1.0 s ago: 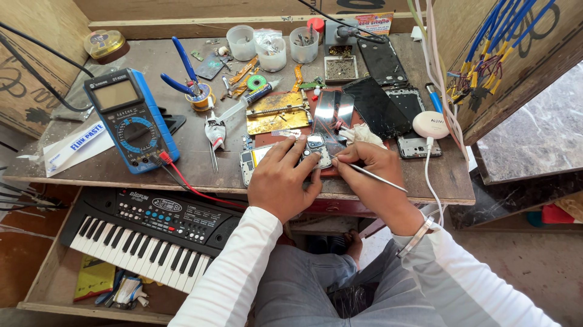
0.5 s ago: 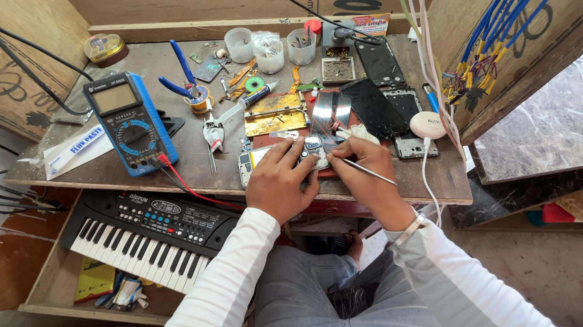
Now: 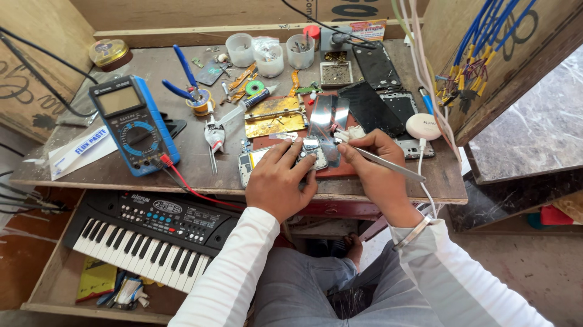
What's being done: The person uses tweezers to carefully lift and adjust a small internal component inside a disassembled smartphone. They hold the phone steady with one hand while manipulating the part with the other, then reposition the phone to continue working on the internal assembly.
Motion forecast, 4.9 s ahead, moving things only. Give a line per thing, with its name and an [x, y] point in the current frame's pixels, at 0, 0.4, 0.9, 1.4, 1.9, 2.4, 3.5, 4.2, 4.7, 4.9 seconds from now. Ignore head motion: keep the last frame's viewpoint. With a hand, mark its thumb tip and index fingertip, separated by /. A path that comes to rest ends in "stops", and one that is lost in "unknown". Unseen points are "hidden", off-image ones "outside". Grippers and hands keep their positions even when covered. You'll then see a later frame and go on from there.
metal tweezers: [383, 162] [360, 175] [357, 172] [358, 170] [359, 170] [363, 171] [361, 169] [354, 172] [359, 176] [350, 172]
right hand: [338, 149]/[346, 147] [334, 162]/[338, 157] [332, 159]/[337, 156] [332, 157]/[336, 155] [332, 158]/[337, 155] [332, 157]/[337, 156] [331, 158]/[337, 156] [329, 157]/[336, 156] [331, 158]/[338, 159] [328, 156]/[334, 154]

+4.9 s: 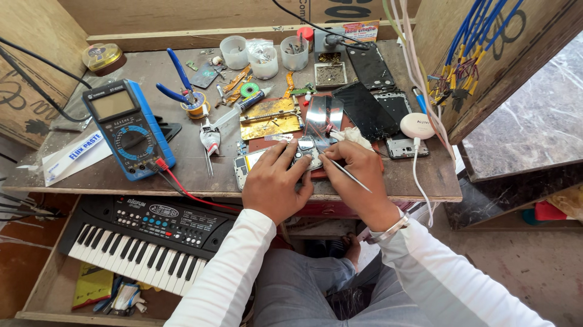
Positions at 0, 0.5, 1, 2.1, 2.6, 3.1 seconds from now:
metal tweezers: [346, 173] [347, 168] [356, 167] [365, 157] stops
left hand: [305, 171]/[306, 156] [305, 172]/[307, 156] [305, 173]/[306, 157] [310, 154]/[310, 148] [318, 150]/[316, 144] [316, 144]/[309, 138]
right hand: [324, 157]/[329, 155] [322, 157]/[329, 154] [326, 158]/[331, 157] [336, 141]/[342, 142] stops

